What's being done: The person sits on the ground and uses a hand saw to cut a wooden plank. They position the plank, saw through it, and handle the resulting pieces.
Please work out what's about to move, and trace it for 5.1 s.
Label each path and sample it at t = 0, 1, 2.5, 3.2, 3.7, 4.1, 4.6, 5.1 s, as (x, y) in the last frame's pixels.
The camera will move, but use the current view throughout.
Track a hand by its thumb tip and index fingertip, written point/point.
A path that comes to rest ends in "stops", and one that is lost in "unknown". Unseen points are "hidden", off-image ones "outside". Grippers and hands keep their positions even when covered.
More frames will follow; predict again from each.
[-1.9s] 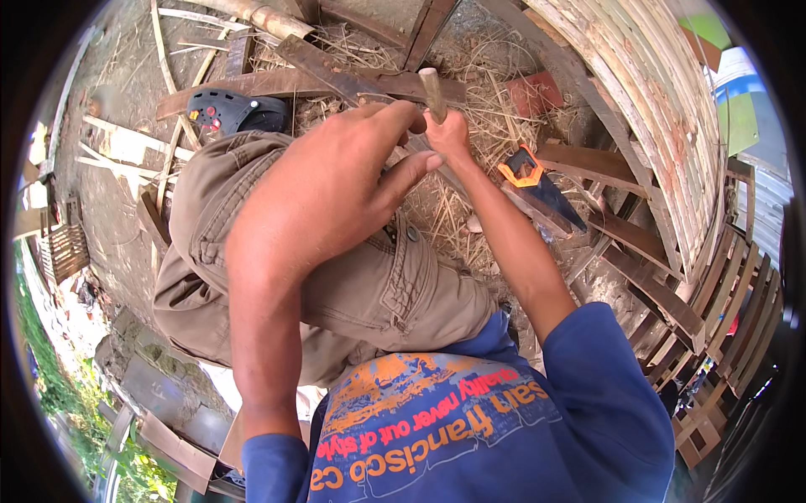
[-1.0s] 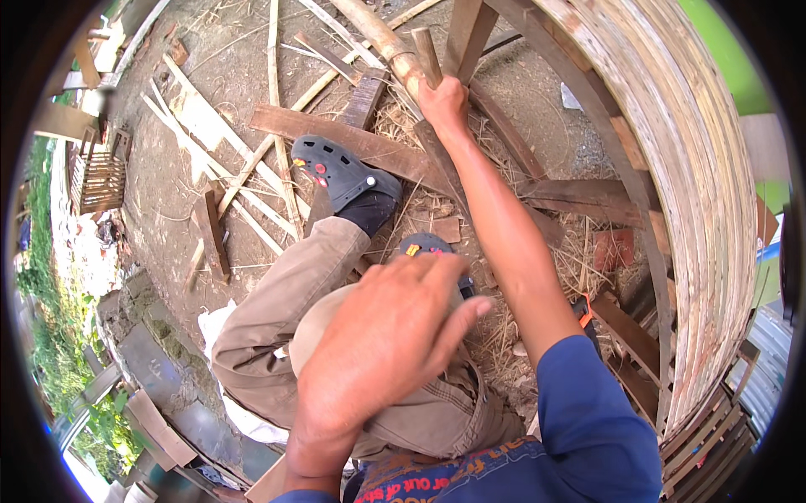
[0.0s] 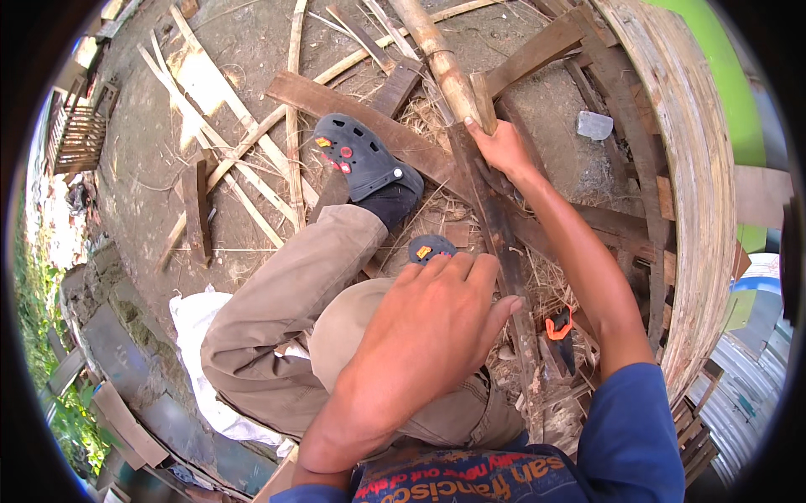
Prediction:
wooden-handled hammer: (485, 111) (485, 81) (523, 176) (498, 351) (495, 374) stops
shorter dark wooden plank: (384, 106) (384, 106) (384, 106) (384, 106) (384, 106) (384, 106) (384, 106) (350, 175)
left hand: (509, 307)/(482, 272) (502, 315)/(477, 278) (574, 394)/(564, 358) (580, 423)/(576, 404) (425, 476)/(424, 456) (220, 373)/(203, 336) (331, 234)/(307, 221) (343, 230)/(313, 210)
right hand: (468, 122)/(478, 133) (466, 91)/(475, 109) (491, 185)/(499, 191) (484, 354)/(489, 355) (515, 332)/(516, 328) (680, 359)/(658, 343) (311, 334)/(344, 301) (565, 248)/(582, 240)

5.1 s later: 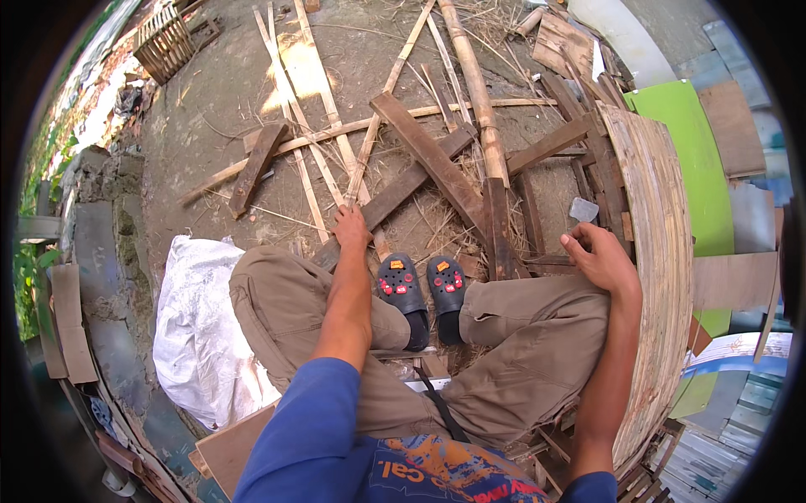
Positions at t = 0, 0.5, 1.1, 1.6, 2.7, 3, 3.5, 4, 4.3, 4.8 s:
wooden-handled hammer: (475, 396) (475, 396) (475, 396) (475, 396) (475, 396) (475, 396) (466, 407) (470, 425) (492, 436) (492, 436)
shorter dark wooden plank: (388, 199) (339, 159) (206, 24) (469, 160) (522, 301) (532, 348) (533, 375) (533, 375) (527, 361) (503, 267)
left hand: (371, 238)/(352, 212) (332, 179)/(325, 150) (168, 31)/outside (419, 135)/(471, 126) (467, 276)/(490, 263) (450, 257)/(460, 238) (440, 237)/(443, 217) (554, 249)/(559, 239) (532, 259)/(542, 245) (483, 148)/(466, 137)
right hand: (564, 240)/(573, 243) (557, 233)/(567, 239) (552, 230)/(567, 216) (522, 296)/(558, 256) (478, 389)/(506, 378) (467, 399)/(487, 393) (445, 378)/(454, 369) (447, 420)/(461, 415) (487, 407)/(487, 413) (487, 418)/(481, 428)

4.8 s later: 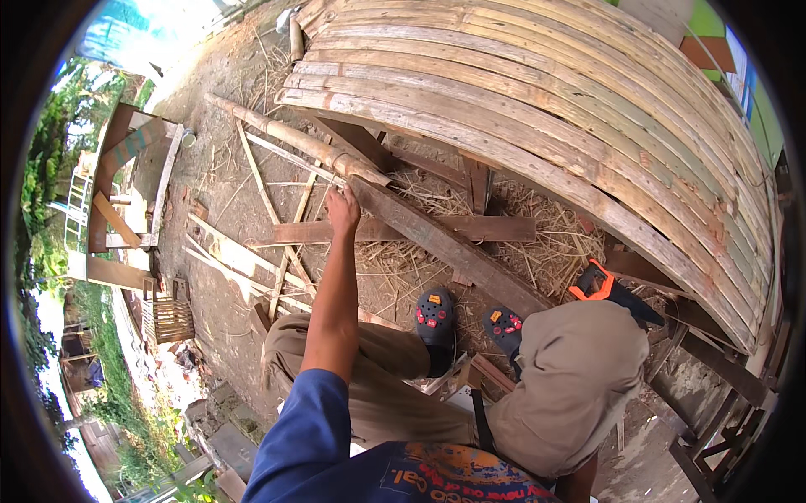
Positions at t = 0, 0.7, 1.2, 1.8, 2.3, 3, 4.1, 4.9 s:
orange-handled hand saw: (615, 293) (615, 293) (615, 293) (615, 293) (614, 293) (642, 367) (549, 407) (542, 437)
shorter dark wooden plank: (447, 248) (470, 264) (508, 291) (510, 284) (511, 285) (590, 351) stops
left hand: (346, 183)/(336, 186) (359, 174)/(361, 180) (347, 165)/(334, 170) (355, 166)/(359, 172) (428, 198)/(413, 175) (532, 301)/(538, 274) (553, 339)/(569, 315) (546, 333)/(565, 308)
right hand: (593, 359)/(603, 366) (583, 392)/(598, 397) (582, 353)/(603, 360) (590, 355)/(611, 363) (572, 271)/(594, 269) (620, 393)/(625, 398) (542, 415)/(540, 413) (519, 460)/(514, 463)

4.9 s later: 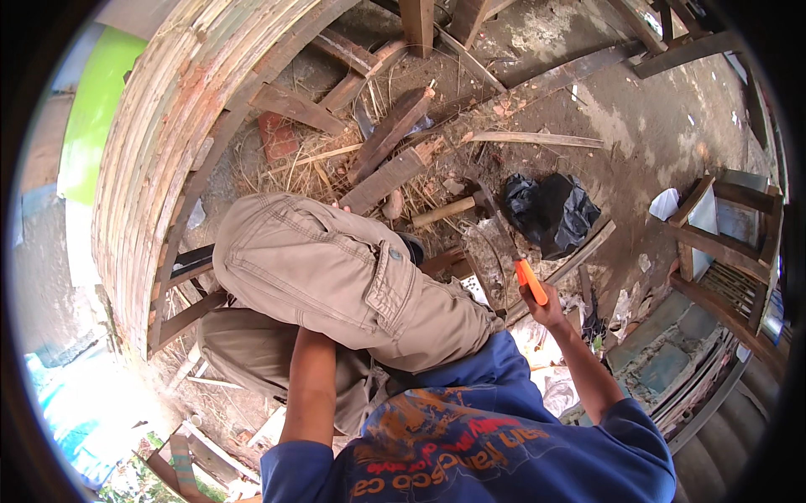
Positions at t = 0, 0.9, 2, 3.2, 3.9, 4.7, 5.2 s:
orange-handled hand saw: (511, 249) (492, 207) (461, 222) (470, 225) hidden hidden (323, 160)
shorter dark wooden plank: (375, 187) (284, 266) (274, 300) (277, 295) (220, 322) (312, 299) (322, 301)
left hand: (354, 228)/(334, 203) (320, 240)/(303, 219) (267, 331)/(259, 328) (283, 304)/(271, 308) (243, 341)/(218, 341) (319, 327)/(293, 308) (333, 322)/(304, 313)
right hand: (523, 289)/(527, 294) (510, 230)/(515, 228) (481, 222)/(485, 219) (475, 216)/(483, 213) (484, 166)/(492, 155) (467, 159)/(480, 140) (427, 191)/(432, 163)

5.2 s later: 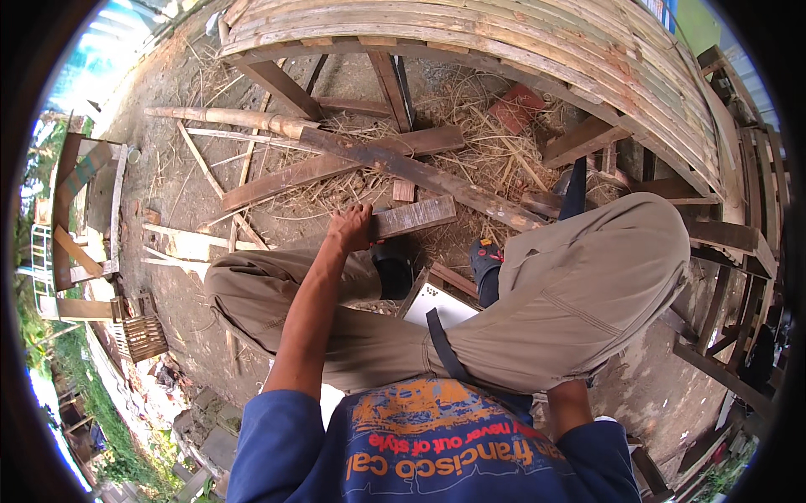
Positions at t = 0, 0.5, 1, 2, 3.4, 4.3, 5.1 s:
orange-handled hand saw: (574, 189) (588, 172) (588, 172) (597, 228) (713, 356) (689, 338) (668, 409)
shorter dark wooden plank: (388, 223) (378, 218) (366, 199) hidden (398, 151) stops
long weathered wooden plank: (510, 214) (497, 207) (526, 187) (538, 219) (522, 214) (485, 206) (508, 220)
left hand: (376, 247)/(365, 212) (371, 234)/(360, 205) (367, 213)/(358, 184) (368, 166)/(365, 156) (497, 220)/(511, 193) (420, 195)/(432, 166) (502, 230)/(517, 203)
right hand: (549, 266)/(571, 258) (497, 229)/(506, 201) (520, 207)/(531, 178) (542, 261)/(556, 253) (651, 440)/(632, 443) (563, 348)/(573, 334) (617, 480)/(603, 480)

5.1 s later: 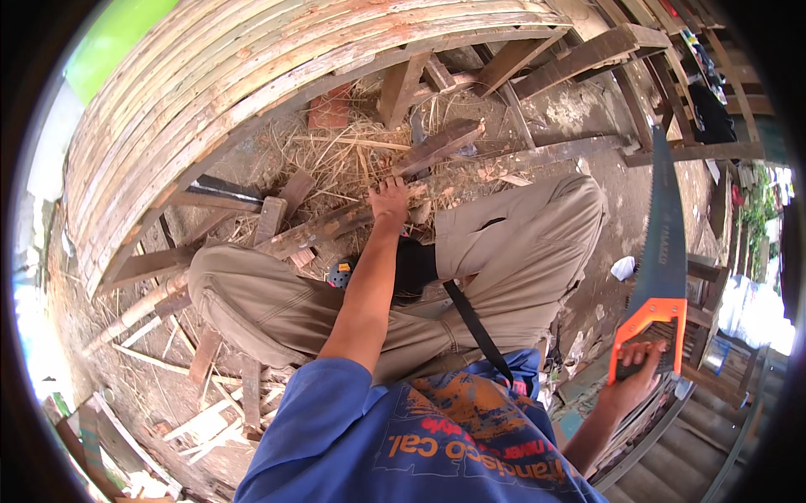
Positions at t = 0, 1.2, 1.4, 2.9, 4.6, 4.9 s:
orange-handled hand saw: (660, 264) (552, 251) (525, 215) (549, 222) (554, 219) (564, 225)
long weathered wooden plank: (401, 199) (446, 172) (416, 164) (445, 161) (409, 182) (409, 182)
left hand: (403, 211)/(396, 178) (404, 209)/(391, 172) (370, 208)/(355, 165) (445, 173)/(434, 166) (383, 162)/(365, 152) (337, 170)/(326, 173)
right hand: (661, 343)/(648, 351) (530, 259)/(527, 263) (507, 216)/(503, 222) (525, 221)/(530, 208) (531, 221)/(527, 213) (540, 221)/(531, 222)

